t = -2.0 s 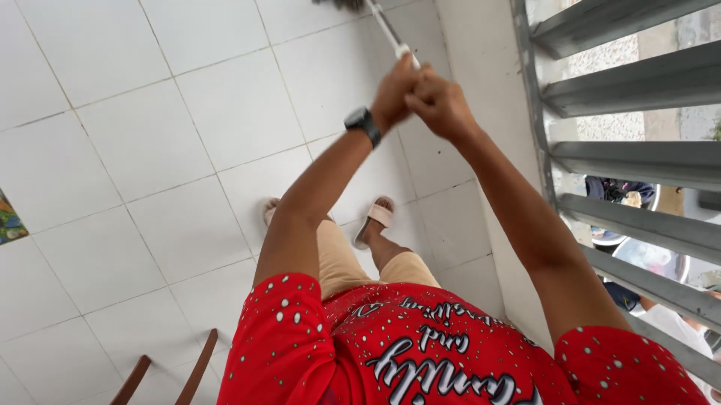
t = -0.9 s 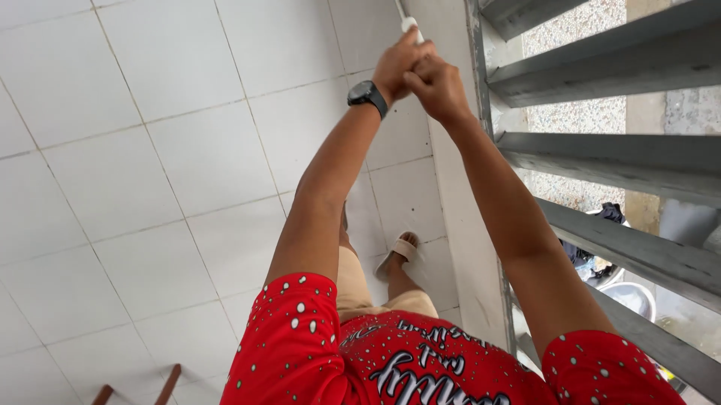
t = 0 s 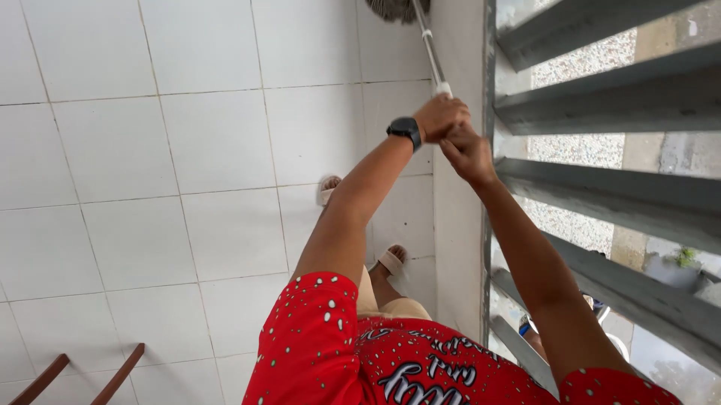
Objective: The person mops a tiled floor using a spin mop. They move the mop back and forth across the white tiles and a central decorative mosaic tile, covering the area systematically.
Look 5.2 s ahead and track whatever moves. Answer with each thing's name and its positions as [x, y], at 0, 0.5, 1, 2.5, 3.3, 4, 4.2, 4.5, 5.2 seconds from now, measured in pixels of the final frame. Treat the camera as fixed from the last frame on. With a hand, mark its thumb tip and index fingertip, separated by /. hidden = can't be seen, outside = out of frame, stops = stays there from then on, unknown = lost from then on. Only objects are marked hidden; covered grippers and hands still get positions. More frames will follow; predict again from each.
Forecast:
spin mop with grey round head and metal handle: [426, 34] [329, 23] [280, 155] [203, 169] [62, 78] [122, 243] [74, 237] [4, 205] [100, 331]
left hand: [462, 132]/[459, 130] [380, 78]/[375, 88] [367, 172]/[368, 179] [324, 189]/[314, 184] [185, 112]/[178, 100] [250, 223]/[248, 223] [212, 217]/[208, 217] [128, 201]/[123, 195] [231, 316]/[222, 312]
right hand: [445, 139]/[453, 163] [362, 100]/[376, 115] [361, 218]/[389, 220] [280, 244]/[310, 246] [144, 153]/[167, 149] [215, 291]/[252, 282] [166, 286]/[204, 278] [82, 262]/[113, 255] [184, 396]/[212, 400]

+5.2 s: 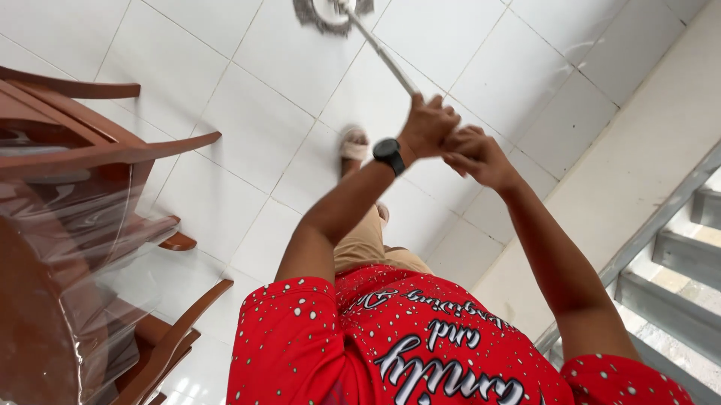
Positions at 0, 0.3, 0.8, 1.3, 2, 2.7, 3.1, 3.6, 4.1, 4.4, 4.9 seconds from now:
spin mop with grey round head and metal handle: [379, 49] [357, 71] outside [326, 14] [516, 116] [595, 132] [667, 141] outside outside outside outside
left hand: [457, 137]/[451, 127] [461, 147]/[454, 139] outside [369, 67]/[375, 62] [502, 182]/[504, 181] [569, 225]/[560, 228] [609, 217]/[615, 211] outside outside outside outside
right hand: [441, 156]/[458, 179] [459, 159]/[473, 185] [275, 1]/[295, 23] [353, 87]/[373, 106] [508, 180]/[497, 207] [576, 221]/[571, 247] [628, 212]/[615, 233] outside outside outside outside

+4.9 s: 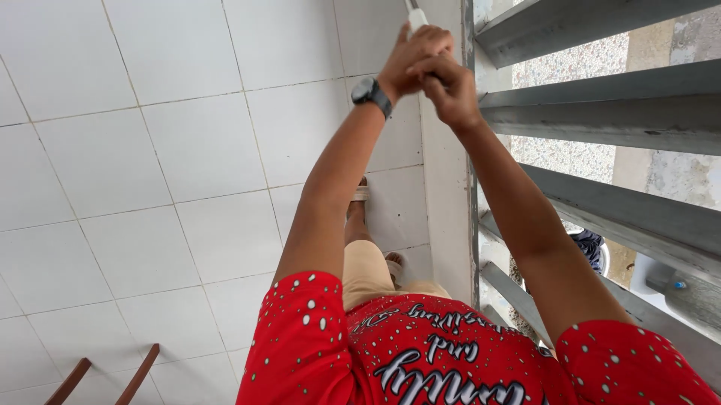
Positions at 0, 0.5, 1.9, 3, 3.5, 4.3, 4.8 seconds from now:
spin mop with grey round head and metal handle: [413, 10] [408, 117] [285, 185] [410, 280] [424, 261] [435, 304] [397, 242]
left hand: [440, 58]/[441, 62] [444, 153]/[447, 157] [341, 206]/[338, 196] [447, 311]/[440, 313] [442, 264]/[439, 261] [482, 336]/[492, 330] [406, 249]/[414, 251]
right hand: [425, 74]/[410, 75] [438, 182]/[418, 176] [324, 242]/[306, 250] [435, 350]/[421, 349] [433, 312]/[414, 308] [472, 371]/[467, 361] [405, 285]/[393, 288]

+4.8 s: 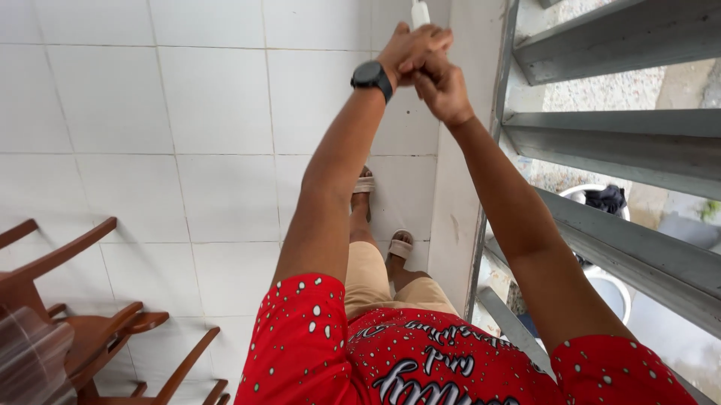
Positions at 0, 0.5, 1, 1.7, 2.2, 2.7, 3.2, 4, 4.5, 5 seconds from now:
spin mop with grey round head and metal handle: [419, 10] [356, 127] [261, 83] [356, 148] [349, 80] [358, 63] [453, 179] [409, 9] [352, 124] [270, 44]
left hand: [426, 54]/[435, 55] [429, 166]/[428, 158] [343, 119]/[340, 114] [433, 180]/[433, 163] [399, 109]/[409, 102] [403, 89]/[405, 80] [517, 263]/[536, 248] [408, 65]/[416, 58] [426, 181]/[424, 175] [375, 97]/[377, 90]
right hand: [420, 73]/[404, 70] [421, 197]/[404, 204] [310, 148]/[307, 154] [409, 214]/[387, 206] [383, 132]/[376, 142] [377, 115]/[358, 111] [515, 295]/[498, 285] [398, 57]/[383, 58] [414, 215]/[404, 204] [359, 113]/[344, 118]

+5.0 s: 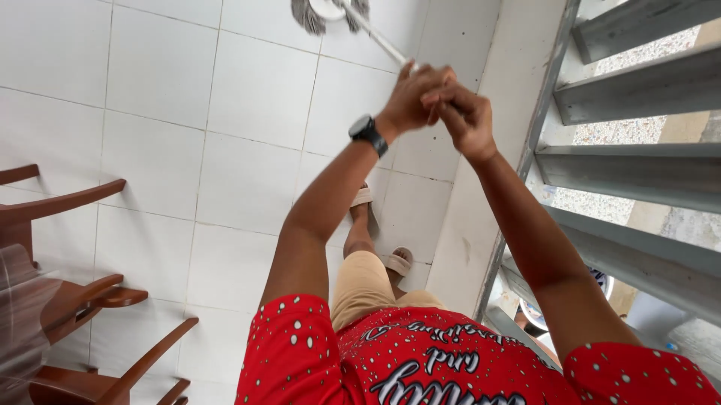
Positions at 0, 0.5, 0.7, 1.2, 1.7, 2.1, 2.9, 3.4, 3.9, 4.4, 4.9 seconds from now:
spin mop with grey round head and metal handle: [370, 29] [365, 6] [402, 45] [468, 83] outside outside outside outside outside outside outside
left hand: [441, 99]/[444, 93] [402, 47]/[403, 46] [460, 110]/[463, 107] [505, 180]/[511, 172] outside [540, 22]/[528, 21] outside outside outside outside outside
right hand: [438, 101]/[425, 103] [387, 49]/[372, 44] [455, 115]/[441, 104] [517, 179]/[507, 170] outside outside outside outside outside outside outside

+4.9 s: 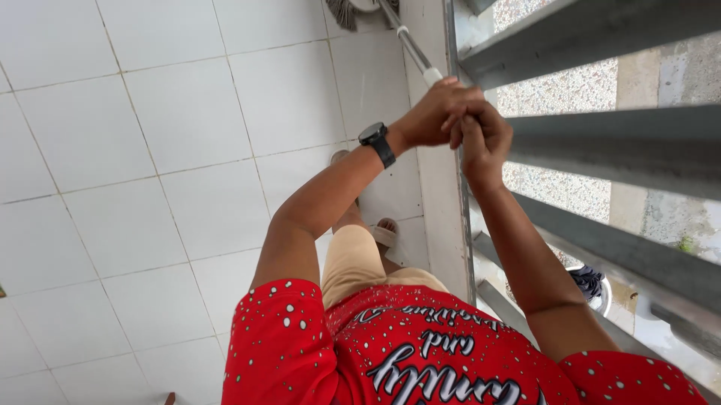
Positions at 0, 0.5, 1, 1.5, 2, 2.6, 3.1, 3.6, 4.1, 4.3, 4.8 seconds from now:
spin mop with grey round head and metal handle: [402, 32] [371, 62] [344, 88] [262, 96] [186, 63] [185, 216] [63, 131] outside outside outside outside
left hand: [472, 124]/[475, 114] [397, 18]/[401, 13] [415, 156]/[414, 151] [366, 147]/[363, 137] [270, 117]/[264, 102] [314, 218]/[306, 195] [222, 145]/[207, 127] [125, 144]/[115, 143] [94, 145]/[70, 135] [18, 111]/outside outside
right hand: [468, 113]/[451, 113] outside [409, 176]/[405, 186] [337, 164]/[327, 175] [230, 118]/[210, 120] [270, 273]/[265, 267] [144, 183]/[134, 181] [85, 189]/[66, 190] outside/[3, 207] outside outside

